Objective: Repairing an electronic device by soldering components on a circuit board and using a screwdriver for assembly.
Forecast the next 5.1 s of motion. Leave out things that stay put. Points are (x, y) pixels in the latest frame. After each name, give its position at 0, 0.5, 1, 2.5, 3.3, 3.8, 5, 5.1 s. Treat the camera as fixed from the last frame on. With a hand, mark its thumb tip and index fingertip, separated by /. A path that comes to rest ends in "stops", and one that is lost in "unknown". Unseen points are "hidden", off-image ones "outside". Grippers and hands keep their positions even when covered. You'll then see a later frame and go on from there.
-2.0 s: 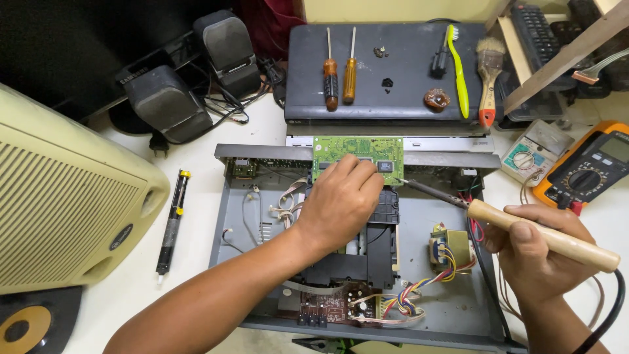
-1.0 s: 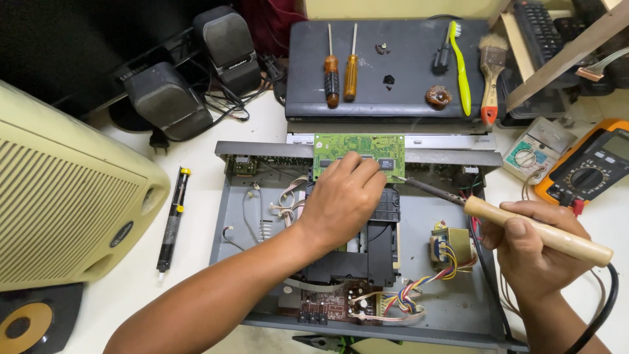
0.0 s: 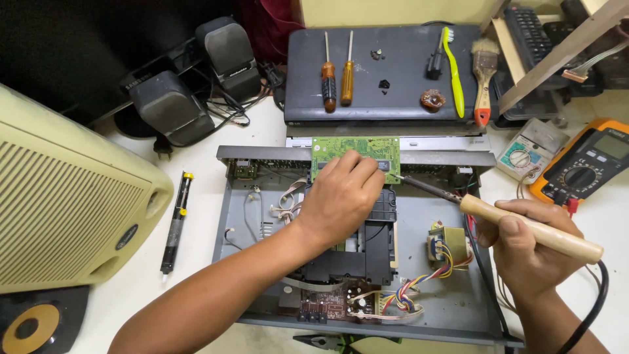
soldering iron with wooden handle: (493, 214) (489, 214) (489, 214) (488, 214) (488, 214) (489, 214) (481, 222) (481, 222)
right hand: (506, 215)/(500, 207) (501, 211)/(492, 206) (499, 211)/(496, 205) (499, 212)/(492, 207) (499, 212)/(493, 207) (501, 213)/(493, 208) (492, 220)/(490, 211) (492, 220)/(488, 210)

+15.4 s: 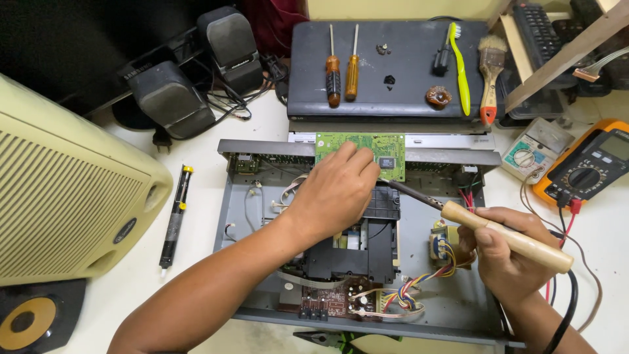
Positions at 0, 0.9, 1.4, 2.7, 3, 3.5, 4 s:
right hand: (482, 226)/(484, 211) (488, 226)/(487, 213) (485, 229)/(486, 215) (482, 229)/(484, 213) (482, 230)/(483, 213) (488, 228)/(487, 213) (500, 236)/(499, 213)

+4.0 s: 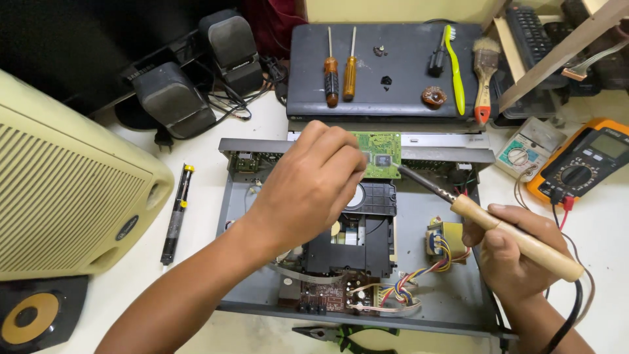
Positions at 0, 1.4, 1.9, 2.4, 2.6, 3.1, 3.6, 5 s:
soldering iron with wooden handle: (481, 216) (399, 246) (427, 253) (438, 249) (454, 243) (457, 238) (445, 242) (436, 239)
blue spool of solder wire: hidden (336, 291) (333, 305) (317, 298) (293, 259) hidden hidden hidden
left hand: (365, 164)/(357, 169) (350, 311)/(345, 265) (356, 312)/(358, 293) (353, 294)/(343, 289) (326, 248)/(318, 248) (349, 178)/(351, 175) (339, 181)/(339, 182) (346, 186)/(349, 185)
right hand: (496, 229)/(496, 207) (371, 292)/(398, 278) (394, 301)/(417, 292) (420, 318)/(427, 272) (467, 299)/(468, 235) (465, 254)/(480, 239) (454, 261)/(465, 240) (441, 259)/(455, 240)

